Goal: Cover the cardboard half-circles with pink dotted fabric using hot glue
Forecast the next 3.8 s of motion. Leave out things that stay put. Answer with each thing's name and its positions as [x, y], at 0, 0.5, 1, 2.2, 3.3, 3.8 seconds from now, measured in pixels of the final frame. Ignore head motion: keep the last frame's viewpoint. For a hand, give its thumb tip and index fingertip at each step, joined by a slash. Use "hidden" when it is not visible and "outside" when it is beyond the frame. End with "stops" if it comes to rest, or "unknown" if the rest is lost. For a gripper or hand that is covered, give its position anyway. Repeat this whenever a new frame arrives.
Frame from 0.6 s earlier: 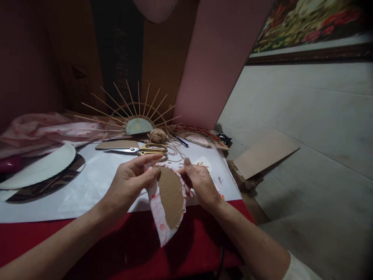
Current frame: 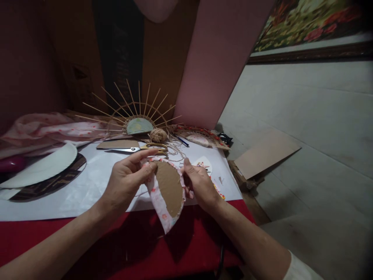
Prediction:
cardboard half-circle covered in pink dotted fabric: [167, 191] [167, 190] [158, 168] [160, 168] [167, 164] [169, 165]
left hand: [160, 164]/[159, 151] [160, 163]/[157, 150] [147, 153]/[142, 139] [148, 153]/[143, 141] [141, 147]/[150, 151] [153, 155]/[157, 154]
right hand: [184, 158]/[180, 182] [177, 165]/[185, 186] [176, 166]/[178, 183] [185, 159]/[181, 181] [180, 165]/[179, 166] [179, 165]/[181, 170]

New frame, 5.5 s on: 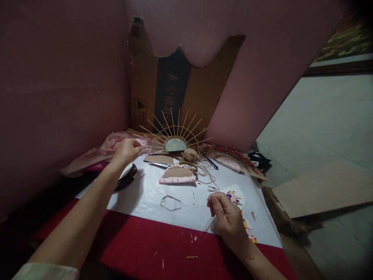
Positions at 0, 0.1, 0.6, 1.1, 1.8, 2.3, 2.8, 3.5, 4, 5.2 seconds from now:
bare cardboard half-circle with blue patch: [159, 159] [159, 159] [162, 159] [150, 154] [184, 180] [180, 176] stops
left hand: [143, 146]/[141, 147] [149, 148]/[147, 147] [156, 147]/[154, 145] [143, 136]/[143, 136] [179, 175]/[181, 169] [215, 193]/[210, 206] [207, 194]/[215, 196] [207, 196]/[212, 201] [204, 189]/[204, 195] [214, 204]/[207, 207]
right hand: [214, 198]/[210, 208] [210, 201]/[207, 207] [191, 203]/[188, 194] [193, 200]/[188, 198] [222, 185]/[212, 204] [216, 189]/[207, 207] [210, 194]/[203, 214] [212, 197]/[212, 218] [210, 193]/[207, 215] [207, 199]/[209, 205]

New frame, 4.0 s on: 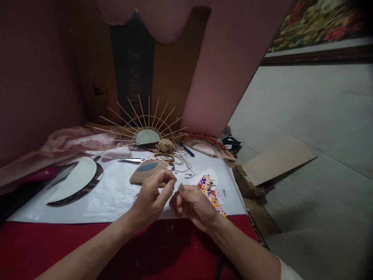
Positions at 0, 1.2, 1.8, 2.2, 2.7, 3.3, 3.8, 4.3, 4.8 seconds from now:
cardboard half-circle covered in pink dotted fabric: [149, 169] [149, 169] [149, 169] [149, 169] [149, 169] [151, 170] [155, 160] [157, 155] [160, 149]
bare cardboard half-circle with blue patch: [149, 171] [149, 171] [149, 171] [149, 171] [155, 178] [181, 170] [191, 163] [192, 162] [188, 161]
left hand: [174, 181]/[175, 186] [184, 194]/[178, 198] [141, 150]/[142, 161] [131, 164]/[131, 162] [146, 179]/[146, 173] [139, 157]/[138, 159] [144, 155]/[142, 153] unknown
right hand: [181, 183]/[179, 206] [177, 191]/[181, 195] [189, 177]/[190, 189] [184, 178]/[183, 189] [178, 184]/[179, 186] [193, 172]/[191, 174] [201, 166]/[200, 169] [201, 166]/[199, 169] [201, 167]/[194, 168]

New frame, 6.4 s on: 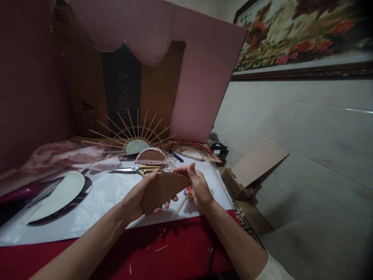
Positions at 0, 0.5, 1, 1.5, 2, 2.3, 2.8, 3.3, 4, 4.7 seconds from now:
bare cardboard half-circle with blue patch: [164, 190] [163, 192] [168, 184] [156, 171] [161, 177] [158, 179] [164, 182] [152, 171] [163, 186] [171, 184]
flower-patterned hot glue gun: [190, 194] [190, 194] [190, 194] [195, 194] [185, 180] [177, 170] [187, 177] [197, 174] [185, 197] [185, 197]
left hand: [160, 171]/[177, 182] [161, 173]/[178, 183] [159, 171]/[175, 174] [141, 160]/[157, 160] [151, 167]/[161, 168] [151, 168]/[163, 169] [153, 170]/[167, 175] [140, 162]/[147, 166] [154, 167]/[162, 179] [103, 160]/[102, 154]
right hand: [190, 162]/[175, 172] [181, 172]/[177, 177] [191, 162]/[185, 169] [196, 204]/[196, 191] unknown

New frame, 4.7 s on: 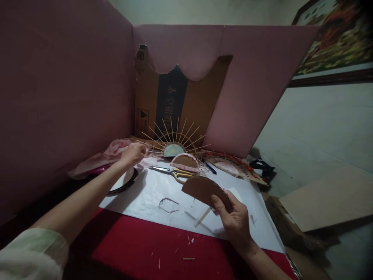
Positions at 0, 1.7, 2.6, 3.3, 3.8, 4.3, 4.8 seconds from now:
bare cardboard half-circle with blue patch: [205, 191] [206, 195] [221, 184] [216, 189] [216, 187] [213, 191] [217, 188]
cut piece of pink dotted fabric: [149, 162] [148, 162] [157, 168] [171, 201] [160, 210] [164, 213] [138, 207]
left hand: [149, 156]/[148, 151] [147, 158]/[148, 153] [153, 156]/[153, 158] [164, 189]/[171, 179] [173, 197]/[187, 209] [166, 198]/[165, 198] [152, 187]/[150, 179]
right hand: [213, 196]/[213, 199] [212, 202]/[213, 203] [230, 188]/[230, 194] [228, 191]/[230, 202] [226, 190]/[230, 202] [226, 192]/[227, 202] [232, 191]/[233, 204]

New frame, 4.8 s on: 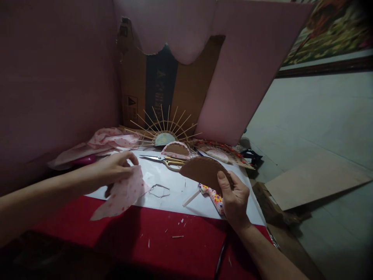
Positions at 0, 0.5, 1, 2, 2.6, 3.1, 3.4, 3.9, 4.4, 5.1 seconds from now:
bare cardboard half-circle with blue patch: [205, 172] [205, 172] [202, 172] [199, 176] [187, 188] [186, 187] [194, 177] [159, 185] [159, 187] [166, 188]
cut piece of pink dotted fabric: [124, 193] [166, 187] [162, 188] [166, 191] [147, 188] stops
left hand: [138, 173]/[136, 166] [156, 177]/[154, 170] [150, 173]/[147, 172] [171, 176]/[172, 170] [145, 159]/[148, 157] [126, 181]/[125, 186] [141, 173]/[146, 173] [142, 163]/[145, 163] [144, 172]/[148, 172] [154, 193]/[155, 186]
right hand: [218, 173]/[219, 185] [217, 173]/[220, 187] [216, 171]/[213, 178] [211, 175]/[211, 185] [194, 188]/[197, 197] [195, 188]/[201, 199] [206, 176]/[205, 183] [169, 182]/[168, 182] [170, 185]/[169, 185] [185, 195]/[183, 195]

